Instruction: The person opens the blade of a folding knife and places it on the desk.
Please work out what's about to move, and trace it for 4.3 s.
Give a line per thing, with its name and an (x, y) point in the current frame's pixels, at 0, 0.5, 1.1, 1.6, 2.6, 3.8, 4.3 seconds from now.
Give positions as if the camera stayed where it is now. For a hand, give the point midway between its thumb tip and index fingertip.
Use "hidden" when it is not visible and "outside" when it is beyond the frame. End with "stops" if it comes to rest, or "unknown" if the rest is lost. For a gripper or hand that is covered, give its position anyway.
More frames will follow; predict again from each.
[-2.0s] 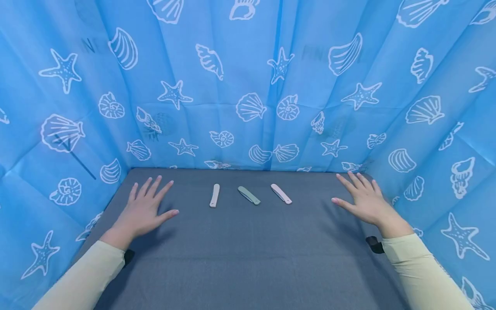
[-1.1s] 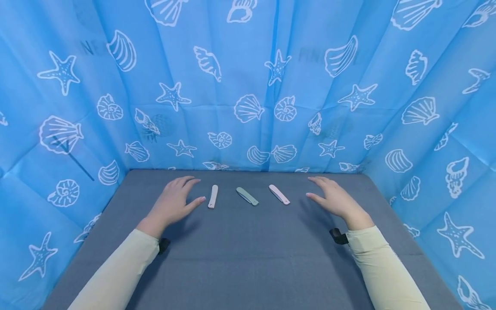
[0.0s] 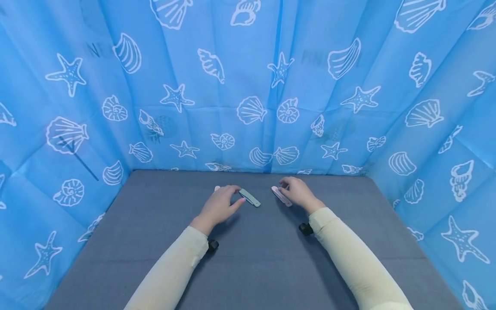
pink folding knife: (281, 196) (278, 194) (280, 203) (274, 203) (271, 214) (270, 210) (270, 199)
left hand: (248, 195) (256, 195) (267, 198) (270, 196) (273, 212) (266, 207) (256, 196)
right hand: (284, 186) (282, 192) (283, 199) (278, 196) (274, 204) (278, 198) (286, 190)

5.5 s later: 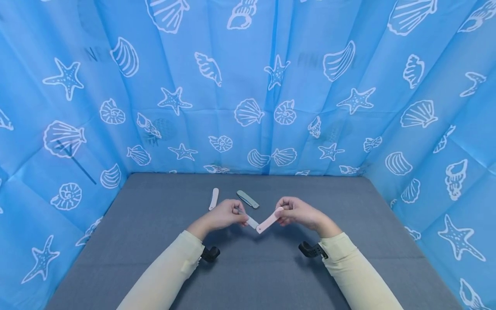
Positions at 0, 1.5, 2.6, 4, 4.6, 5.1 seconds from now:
pink folding knife: (267, 222) (259, 193) (261, 198) (272, 204) (288, 212) (294, 216)
left hand: (252, 218) (239, 193) (241, 198) (244, 204) (241, 198) (240, 195)
right hand: (280, 213) (282, 190) (283, 196) (295, 205) (311, 212) (315, 216)

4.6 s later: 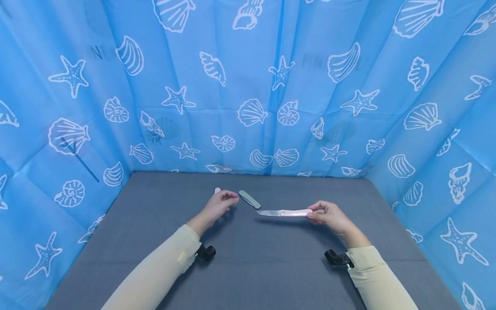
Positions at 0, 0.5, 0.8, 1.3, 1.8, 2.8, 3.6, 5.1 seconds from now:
pink folding knife: (290, 213) (296, 217) (297, 220) (296, 221) (296, 220) stops
green folding knife: (250, 199) (250, 199) (250, 199) (249, 200) (250, 200) (252, 204) (254, 206) (256, 208)
left hand: (243, 198) (242, 195) (244, 193) (249, 192) (251, 197) (249, 207) (252, 209) (256, 197)
right hand: (313, 213) (317, 217) (317, 220) (317, 220) (317, 220) (320, 207) (292, 195) (260, 204)

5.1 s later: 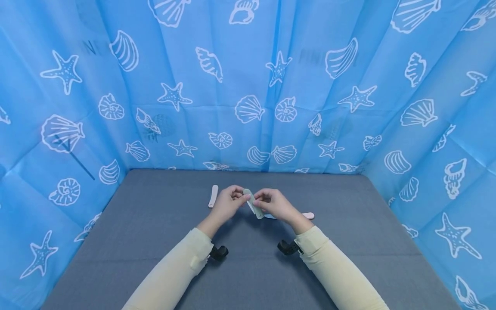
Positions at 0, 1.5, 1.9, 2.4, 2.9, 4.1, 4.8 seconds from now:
green folding knife: (253, 205) (251, 201) (251, 200) (256, 196) (254, 199) (253, 209) (253, 193)
left hand: (253, 194) (249, 198) (246, 196) (242, 192) (244, 194) (242, 200) (234, 188)
right hand: (258, 201) (258, 199) (258, 197) (264, 191) (262, 192) (267, 197) (274, 185)

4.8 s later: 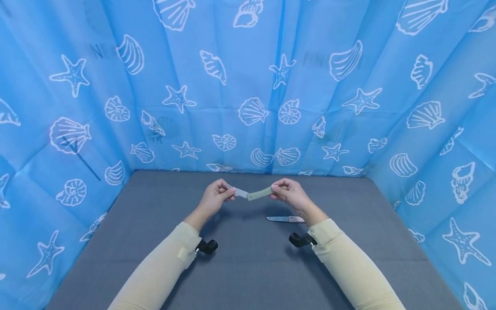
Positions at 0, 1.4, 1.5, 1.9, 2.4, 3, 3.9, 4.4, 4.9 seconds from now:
green folding knife: (257, 195) (254, 190) (254, 191) (257, 196) (258, 197) (263, 202) (262, 208) stops
left hand: (237, 190) (233, 192) (233, 192) (237, 196) (238, 198) (226, 195) (221, 191) stops
right hand: (277, 187) (278, 188) (278, 190) (279, 197) (281, 199) (286, 201) (283, 208) stops

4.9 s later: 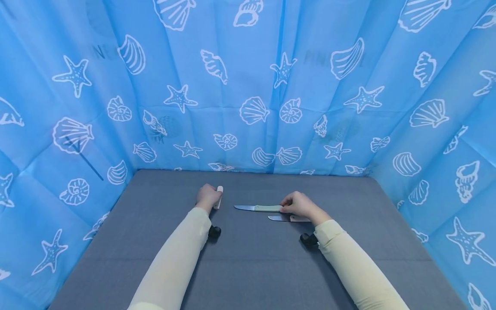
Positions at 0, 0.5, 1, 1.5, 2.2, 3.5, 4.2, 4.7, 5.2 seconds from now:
cream folding knife: (219, 197) (219, 199) (220, 202) (226, 205) (239, 206) (244, 215) (243, 210) (242, 200) (244, 198)
left hand: (222, 193) (224, 199) (225, 198) (233, 200) (248, 199) (250, 210) (241, 202) (230, 191) (228, 190)
right hand: (285, 208) (286, 207) (280, 202) (269, 195) (258, 192) (254, 196) (260, 195) (266, 190) (268, 189)

